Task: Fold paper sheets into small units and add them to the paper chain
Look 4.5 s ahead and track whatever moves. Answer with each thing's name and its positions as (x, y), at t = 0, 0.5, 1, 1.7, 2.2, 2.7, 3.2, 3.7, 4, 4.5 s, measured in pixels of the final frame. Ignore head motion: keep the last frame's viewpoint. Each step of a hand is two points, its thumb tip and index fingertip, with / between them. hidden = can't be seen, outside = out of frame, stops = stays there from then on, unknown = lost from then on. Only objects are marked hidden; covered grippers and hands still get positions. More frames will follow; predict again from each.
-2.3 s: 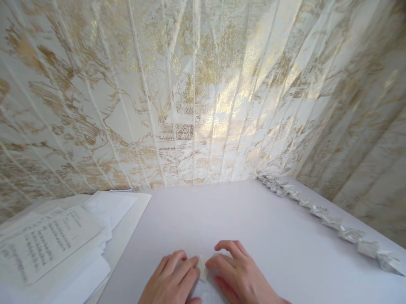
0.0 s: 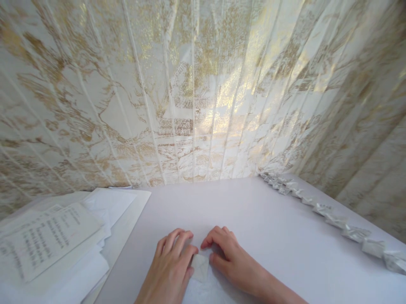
small folded paper boat: (200, 266) (202, 257) (200, 268) (200, 260) (199, 260) (202, 260) (198, 261) (193, 260) (196, 257) (200, 262)
left hand: (183, 267)/(197, 258) (190, 262)/(195, 258) (185, 268)/(191, 274) (193, 260)/(191, 268) (191, 261)/(192, 261) (188, 263)/(200, 255) (186, 262)/(198, 256) (186, 261)/(198, 257) (193, 262)/(199, 254) (193, 262)/(198, 259)
right hand: (217, 260)/(204, 253) (211, 258)/(206, 267) (210, 270)/(206, 276) (209, 257)/(210, 262) (211, 257)/(209, 257) (216, 256)/(208, 258) (205, 258)/(201, 263) (203, 265)/(198, 265) (205, 257)/(198, 259) (208, 264)/(200, 264)

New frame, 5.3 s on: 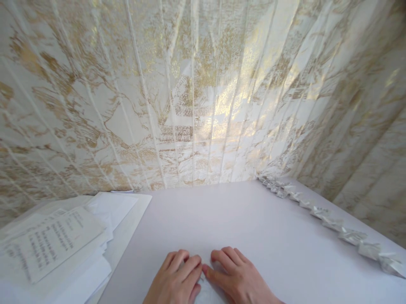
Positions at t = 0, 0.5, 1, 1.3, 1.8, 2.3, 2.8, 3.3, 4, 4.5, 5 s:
small folded paper boat: (202, 275) (202, 273) (202, 274) (202, 271) (201, 271) (201, 270) (201, 271) (202, 270) (202, 269) (201, 264) (202, 247)
left hand: (195, 278)/(204, 270) (190, 287)/(204, 271) (195, 279)/(200, 278) (197, 274)/(199, 278) (193, 269)/(196, 278) (193, 265)/(195, 274) (195, 264)/(197, 273) (193, 265)/(199, 258) (194, 265)/(202, 257) (194, 270)/(203, 267) (208, 249)/(201, 252)
right hand: (211, 275)/(204, 267) (207, 281)/(204, 280) (209, 277)/(203, 282) (207, 269)/(204, 276) (206, 267)/(205, 275) (209, 265)/(207, 271) (212, 262)/(208, 266) (209, 262)/(206, 264) (211, 262)/(199, 264) (212, 265)/(207, 256) (205, 250)/(206, 254)

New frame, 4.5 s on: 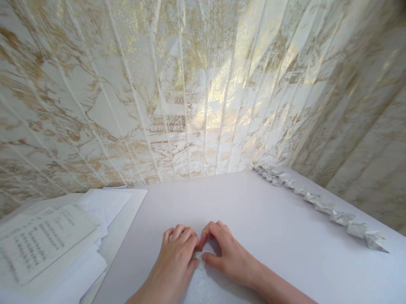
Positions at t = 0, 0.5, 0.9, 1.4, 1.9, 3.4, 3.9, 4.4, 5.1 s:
small folded paper boat: (199, 255) (198, 238) (203, 237) (201, 237) (200, 242) (200, 241) (197, 238) (197, 244) (194, 235)
left hand: (191, 261)/(200, 258) (204, 240)/(198, 243) (201, 244)/(199, 234) (197, 242)/(196, 247) (196, 243)/(194, 254) (202, 243)/(193, 261) (198, 240)/(192, 256) (193, 245)/(194, 245) (186, 232)/(188, 236)
right hand: (209, 255)/(204, 247) (201, 242)/(203, 245) (210, 240)/(209, 243) (201, 243)/(203, 248) (199, 242)/(206, 249) (202, 241)/(205, 239) (201, 240)/(199, 239) (206, 241)/(201, 244) (204, 230)/(206, 238)

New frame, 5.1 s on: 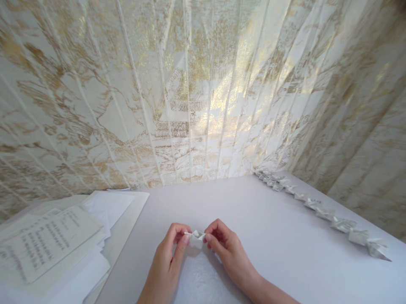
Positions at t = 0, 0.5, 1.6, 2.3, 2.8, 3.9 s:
small folded paper boat: (196, 238) (202, 240) (202, 247) (199, 238) (194, 241) (196, 246)
left hand: (188, 235)/(190, 239) (192, 242)/(192, 246) (200, 251)/(198, 250) (193, 242)/(194, 244) (188, 249)/(193, 236) (187, 244)/(192, 263)
right hand: (206, 233)/(208, 242) (203, 245)/(204, 232) (203, 248)/(204, 252) (209, 240)/(209, 236) (208, 244)/(203, 249) (209, 245)/(202, 236)

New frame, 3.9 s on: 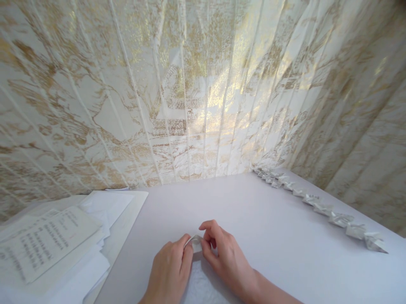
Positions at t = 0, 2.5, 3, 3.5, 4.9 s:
small folded paper boat: (195, 243) (283, 191) stops
left hand: (186, 241)/(191, 260) (190, 241)/(196, 242) (58, 248)/(46, 234) (46, 256)/(46, 241) (76, 244)/(62, 241)

